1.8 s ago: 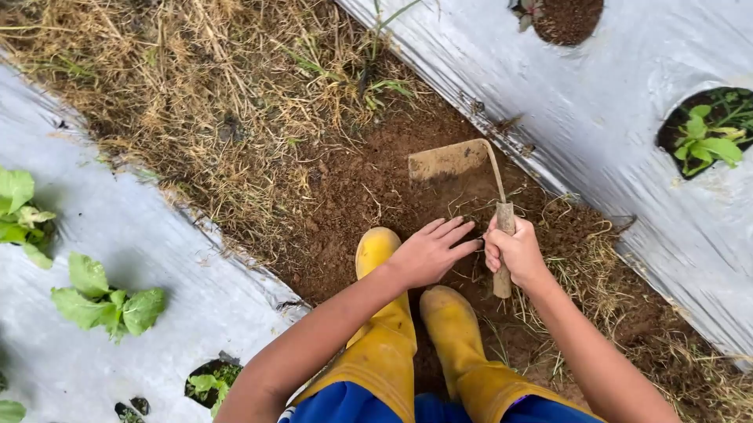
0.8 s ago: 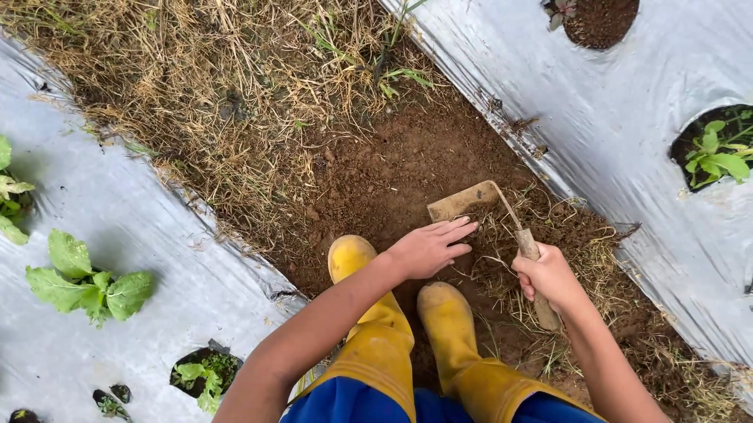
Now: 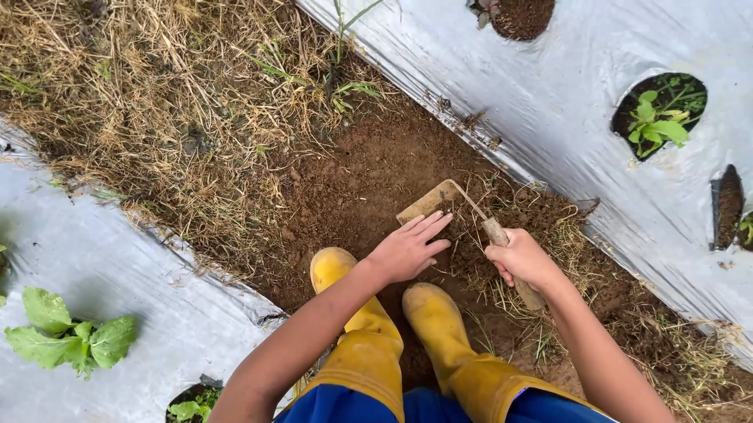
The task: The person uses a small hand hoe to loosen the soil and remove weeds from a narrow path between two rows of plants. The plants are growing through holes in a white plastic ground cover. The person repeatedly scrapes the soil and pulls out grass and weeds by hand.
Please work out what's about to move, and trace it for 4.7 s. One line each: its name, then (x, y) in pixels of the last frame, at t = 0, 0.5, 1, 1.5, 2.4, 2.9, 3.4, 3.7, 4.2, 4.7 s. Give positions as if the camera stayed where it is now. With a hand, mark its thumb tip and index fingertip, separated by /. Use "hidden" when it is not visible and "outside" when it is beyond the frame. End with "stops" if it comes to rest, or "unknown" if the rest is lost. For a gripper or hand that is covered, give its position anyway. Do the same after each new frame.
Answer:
small hand hoe with wooden handle: (469, 203) (536, 231) (560, 240) (557, 245) (541, 216) (537, 168) (494, 163) (495, 151) (386, 53) (363, 55)
left hand: (435, 261)/(447, 242) (512, 268)/(543, 243) (549, 278)/(578, 244) (554, 281)/(572, 253) (509, 241)/(542, 232) (471, 226)/(493, 215) (412, 189)/(427, 181) (340, 125)/(343, 90) (322, 145)/(328, 118) (339, 148)/(339, 133)
right hand: (488, 257)/(493, 261) (535, 291)/(538, 291) (538, 293)/(544, 297) (530, 296)/(535, 301) (519, 271)/(523, 275) (505, 238)/(512, 235) (470, 223)/(475, 227) (467, 208)/(471, 215) (387, 114)/(396, 129) (364, 111)/(371, 116)

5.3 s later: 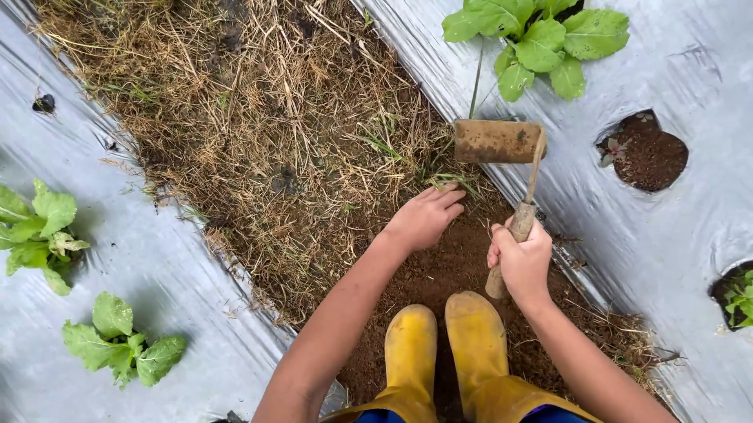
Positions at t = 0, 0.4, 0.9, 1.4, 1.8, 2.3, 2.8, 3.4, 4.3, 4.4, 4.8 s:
small hand hoe with wooden handle: (534, 172) (534, 174) (519, 168) (485, 174) (493, 165) (479, 181) (486, 182) (501, 172) (506, 176) (523, 167) (513, 175)
green grassy weed tuft: (451, 175) (427, 139) (409, 173) (422, 190) (424, 194) stops
left hand: (444, 218)/(459, 209) (422, 181)/(437, 152) (415, 202)/(403, 202) (429, 212)/(420, 219) (425, 214)/(420, 221) (425, 215)/(419, 220) stops
right hand: (496, 228)/(501, 234) (499, 229)/(506, 237) (483, 220)/(489, 228) (461, 221)/(467, 229) (460, 216)/(466, 225) (452, 228)/(458, 235) (459, 230)/(464, 237) (468, 225)/(476, 233) (470, 230)/(477, 236) (476, 225)/(484, 229) (472, 230)/(480, 236)

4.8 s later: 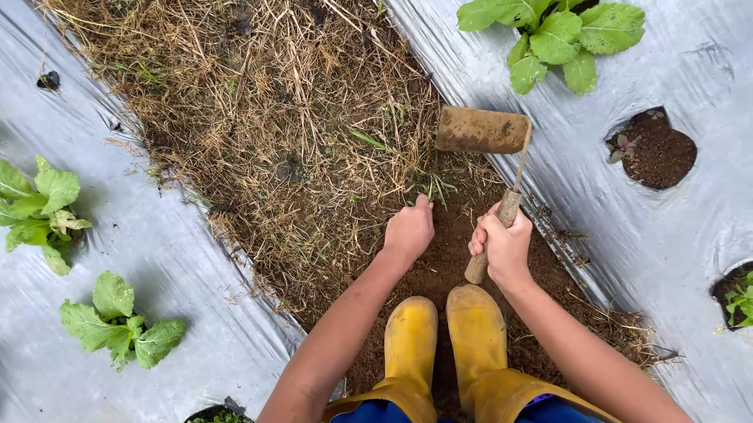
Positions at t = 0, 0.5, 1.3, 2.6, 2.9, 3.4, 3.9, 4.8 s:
small hand hoe with wooden handle: (522, 163) (532, 154) (520, 164) (491, 172) (507, 159) (506, 153) (486, 164) (484, 174)
right hand: (478, 217)/(486, 224) (482, 208)/(491, 215) (480, 220)/(487, 227) (466, 227)/(471, 231) (466, 216)/(473, 222) (468, 211)/(477, 215) (461, 219)/(468, 224) (462, 229)/(470, 233)

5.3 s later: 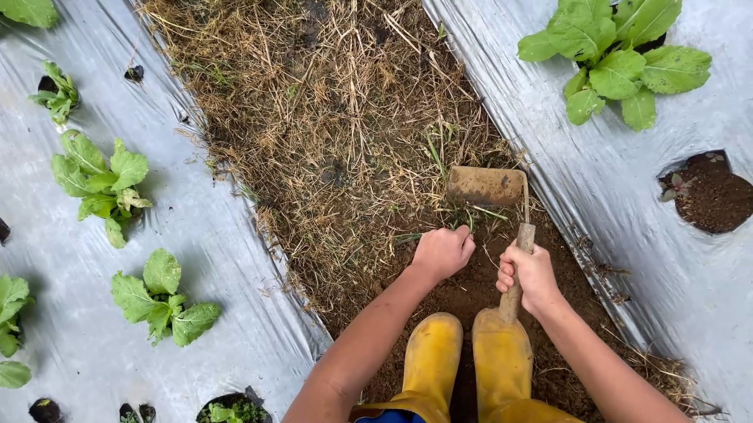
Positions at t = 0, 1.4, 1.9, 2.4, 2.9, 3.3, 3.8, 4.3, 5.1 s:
small hand hoe with wooden handle: (526, 206) (549, 191) (543, 197) (538, 198) (534, 198) (513, 208) (515, 212) (518, 204) (515, 227)
green grassy weed tuft: (471, 214) (463, 211) (466, 216) (461, 213) (457, 212) (455, 210) (458, 216) (458, 218) (457, 228)
left hand: (472, 240)/(461, 242) (455, 233)/(464, 226) (459, 231)/(471, 218) (453, 237)/(470, 222) (449, 236)/(466, 224) (449, 240)/(467, 224) (453, 242)/(471, 229) (448, 240)/(465, 229) (455, 245)/(463, 230)
right hand: (500, 256)/(509, 260) (511, 239)/(520, 245) (506, 242)/(515, 247) (503, 242)/(514, 247) (499, 243)/(509, 246) (490, 255)/(497, 257) (493, 260)/(501, 260) (493, 252)/(502, 253) (498, 278)/(506, 280)

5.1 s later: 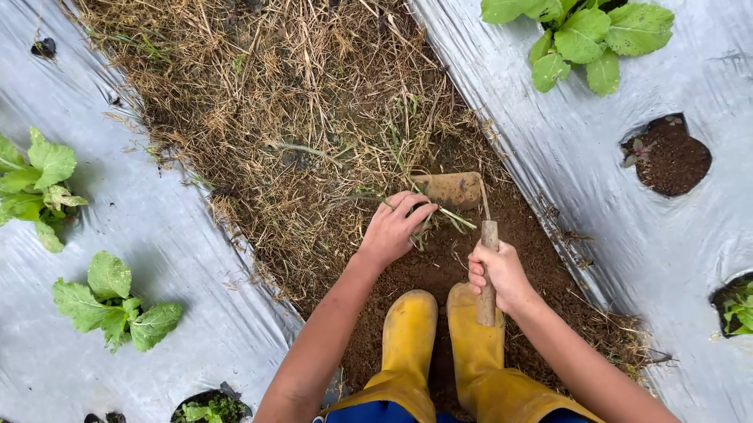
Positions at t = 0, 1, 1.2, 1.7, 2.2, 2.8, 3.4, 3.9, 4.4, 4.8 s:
small hand hoe with wooden handle: (485, 203) (495, 167) (481, 166) (485, 172) (471, 182) (490, 184) (496, 195) (498, 189) (513, 190) (505, 199)
green grassy weed tuft: (427, 207) (432, 231) (433, 231) (434, 230) (437, 233) (442, 243) (444, 244) (438, 235) (449, 243) (440, 235)
left hand: (426, 224)/(433, 209) (438, 239)/(440, 229) (435, 238)/(440, 232) (435, 240)/(437, 233) (436, 248)/(438, 235) (443, 266)/(442, 248) (445, 250)/(439, 246) (433, 235)/(428, 232) (457, 250)/(457, 251) (448, 234)/(446, 234)
right hand: (470, 256)/(477, 257) (478, 222)/(489, 223) (470, 220)/(478, 223) (474, 227)/(481, 231) (470, 238)/(477, 238) (486, 239)/(492, 241) (498, 253)/(503, 253) (503, 244)/(509, 246) (496, 244)/(503, 247) (481, 249)/(490, 253)

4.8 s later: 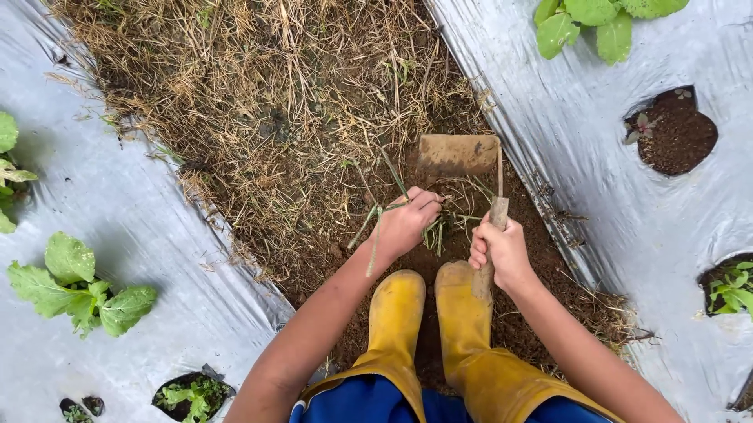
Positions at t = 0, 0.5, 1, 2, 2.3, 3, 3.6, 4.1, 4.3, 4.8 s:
small hand hoe with wooden handle: (500, 176) (495, 145) (498, 145) (505, 180) (508, 177) (516, 194) (515, 159) (514, 164) (498, 182) (498, 185)
green grassy weed tuft: (429, 214) (426, 208) (432, 203) (437, 197) (442, 201) (446, 203) (434, 207) stops
left hand: (438, 213)/(435, 213) (422, 199)/(423, 182) (451, 189)/(456, 164) (460, 207)/(476, 197) (467, 211)/(483, 201) (472, 226)/(487, 210) (460, 229)/(477, 218) stops
right hand: (472, 229)/(482, 234) (476, 201)/(485, 208) (481, 201)/(488, 205) (479, 232)/(485, 238) (484, 230)/(491, 236) (490, 246)/(498, 253) (485, 213)/(494, 219) (484, 219)/(492, 225) (479, 237)/(486, 243) (476, 240)/(484, 247)

